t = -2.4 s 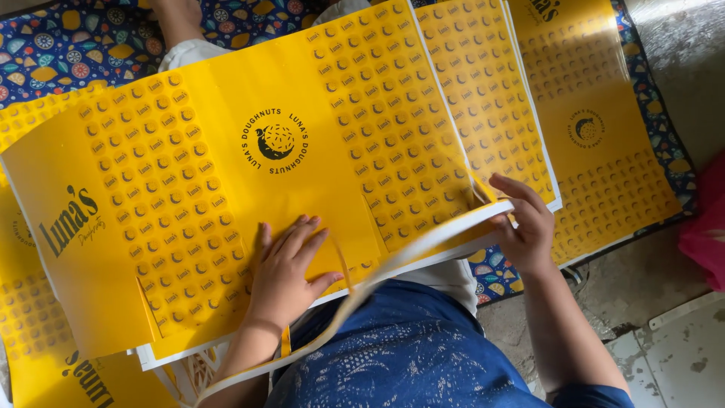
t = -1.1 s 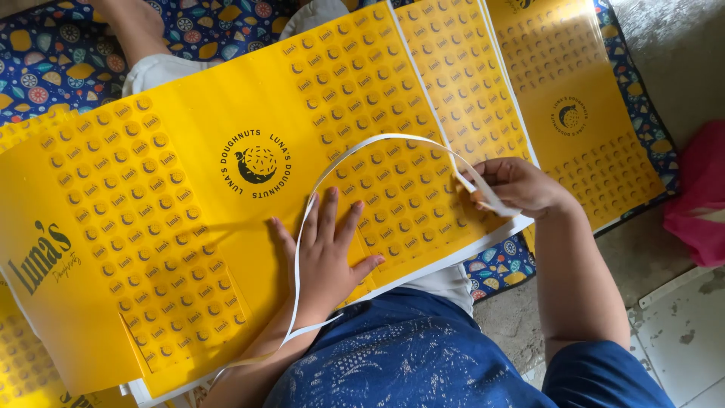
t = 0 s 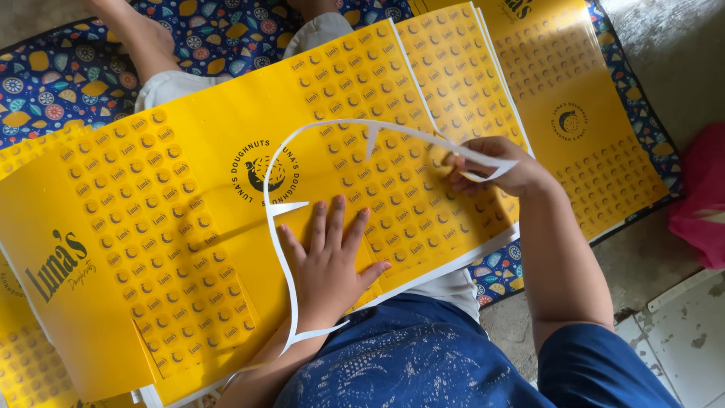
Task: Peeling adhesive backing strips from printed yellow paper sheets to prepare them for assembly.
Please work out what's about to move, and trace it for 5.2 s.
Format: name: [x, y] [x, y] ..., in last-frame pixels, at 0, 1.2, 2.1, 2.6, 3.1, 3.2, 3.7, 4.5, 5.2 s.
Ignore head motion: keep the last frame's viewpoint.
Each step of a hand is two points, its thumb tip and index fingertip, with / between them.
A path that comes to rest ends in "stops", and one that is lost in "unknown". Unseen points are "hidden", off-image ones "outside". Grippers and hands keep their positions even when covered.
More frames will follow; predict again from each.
long white paper strip: [312, 126] [323, 142] [345, 144] [329, 183] [365, 293] [342, 350] [349, 247] [303, 213] [280, 221]
yellow Luna's Doughnuts printed sheet: [232, 213] [232, 214] [235, 215] [230, 230] stops
left hand: [387, 265]/[367, 213] [389, 267]/[367, 211] [385, 267]/[353, 210] [273, 364]/[300, 243] [98, 228]/[110, 233] [196, 230]/[213, 266] [349, 287]/[321, 309] [342, 240]/[322, 238] [309, 229]/[331, 237]
right hand: [453, 159]/[453, 167] [426, 69]/[432, 76] [426, 46]/outside [423, 76]/[394, 75] [496, 282]/[416, 223] [539, 268]/[401, 213] [347, 300]/[271, 248] [294, 251]/[271, 169] [242, 230]/[240, 207]

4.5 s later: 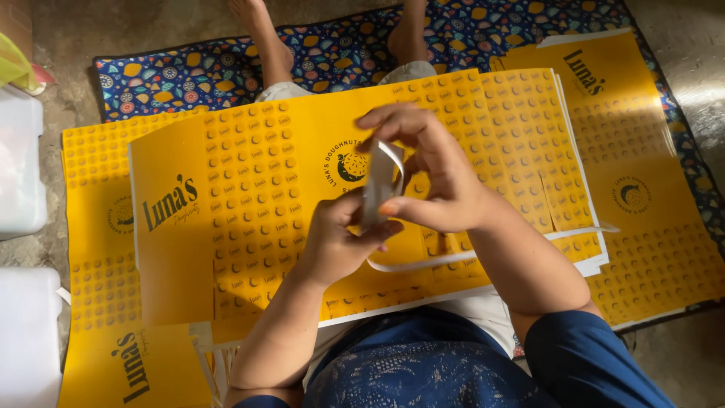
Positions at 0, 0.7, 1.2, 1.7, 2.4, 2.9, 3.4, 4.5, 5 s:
long white paper strip: [383, 193] [363, 195] [395, 167] [352, 147] [337, 284] [362, 300] [354, 228] [338, 196] [363, 215]
left hand: [403, 230]/[387, 224] [379, 214]/[394, 225] [395, 237]/[396, 229] [294, 172]/[302, 174] [350, 209]/[338, 173] [384, 251]/[399, 198] [377, 234]/[386, 226] [207, 155]/[221, 147] [346, 157]/[328, 143]
right hand: [378, 210]/[375, 146] [343, 185]/[345, 169] [432, 56]/[427, 50] [689, 31]/[661, 21] [425, 339]/[383, 312] [381, 244]/[371, 217] [437, 145]/[446, 155] [478, 232]/[477, 241] [437, 238]/[417, 164]

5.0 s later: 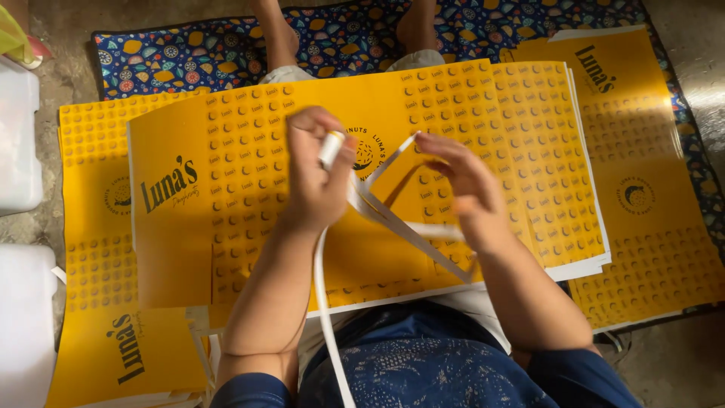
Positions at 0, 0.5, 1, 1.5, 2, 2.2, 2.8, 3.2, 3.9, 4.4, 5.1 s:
long white paper strip: [368, 202] [338, 199] [332, 201] [410, 194] [384, 206] [344, 216] [412, 231] [430, 236] [347, 290] [254, 322] [279, 329]
left hand: [352, 141]/[335, 125] [271, 135]/[245, 121] [271, 158]/[241, 155] [390, 182]/[388, 176] [331, 188]/[322, 155] [255, 234]/[168, 176] [408, 245]/[418, 229] [432, 251]/[432, 255] [353, 304]/[327, 325] [247, 353]/[252, 356] [310, 326]/[266, 339]
right hand: [444, 228]/[425, 151] [353, 238]/[352, 227] [330, 268]/[328, 211] [435, 184]/[420, 193] [421, 195]/[431, 209] [412, 198]/[428, 214] [430, 232]/[431, 239] [491, 182]/[471, 221] [383, 285]/[370, 260] [267, 293]/[264, 302] [305, 342]/[278, 325]

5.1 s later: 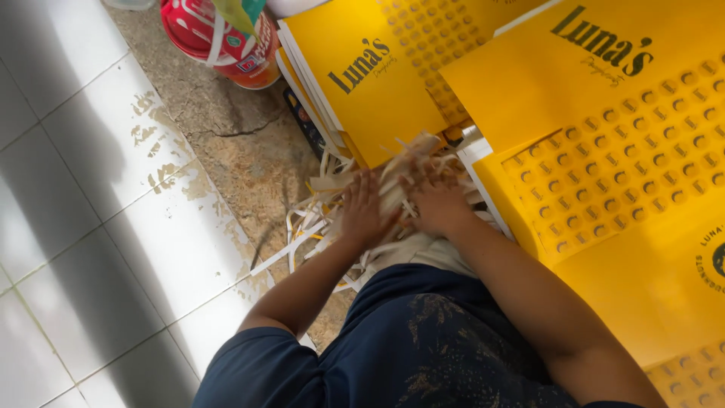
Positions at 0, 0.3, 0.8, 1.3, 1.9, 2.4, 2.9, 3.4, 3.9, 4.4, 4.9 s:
yellow Luna's Doughnuts printed sheet: [663, 244] [663, 244] [663, 244] [632, 203] [632, 212] [641, 239] [633, 231] [622, 228] [609, 229] [638, 214] [647, 203]
left hand: [400, 212]/[375, 175] [403, 221]/[376, 177] [384, 166]/[387, 144] [531, 204]/[565, 145] [531, 202]/[568, 129] [473, 78]/[466, 32] [466, 71]/[465, 28] [457, 74]/[450, 33] [461, 76]/[460, 28] [456, 68]/[464, 21] [441, 81]/[448, 38]
right hand: [403, 223]/[403, 187] [403, 219]/[404, 185] [442, 256]/[440, 215] [636, 373]/[685, 391] outside outside [594, 256]/[667, 261] [723, 191]/outside [518, 130]/[518, 81] [473, 96]/[468, 67] [494, 23]/[505, 10]

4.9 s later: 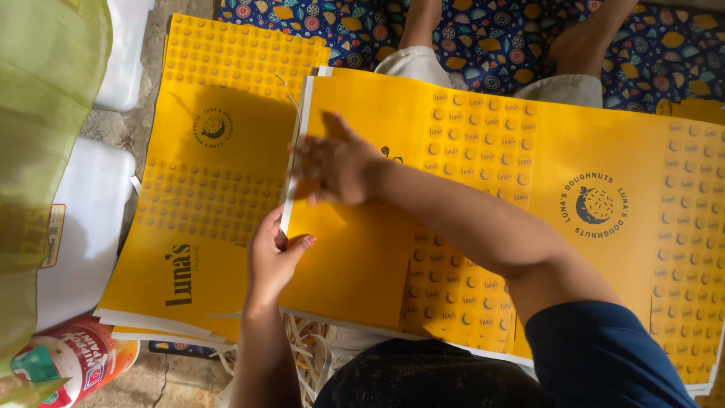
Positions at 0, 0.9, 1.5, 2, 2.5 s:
yellow Luna's Doughnuts printed sheet: [523, 221] [494, 228] [476, 220] [479, 222] [494, 224]
left hand: [312, 240]/[284, 209] [285, 241]/[263, 216] [251, 237]/[237, 210] [257, 236]/[246, 220] [245, 242]/[239, 202]
right hand: [303, 197]/[299, 173] outside [685, 189]/[721, 161] [614, 344]/[627, 292] outside

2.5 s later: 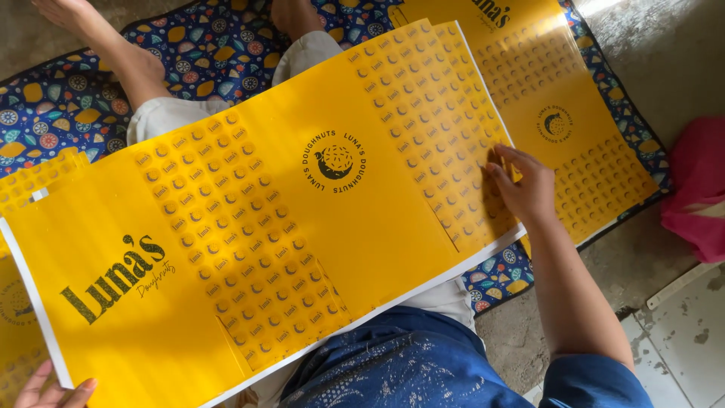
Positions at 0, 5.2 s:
yellow Luna's Doughnuts printed sheet: [283, 215] [231, 192]
left hand: [89, 390]/[57, 360] outside/[20, 375]

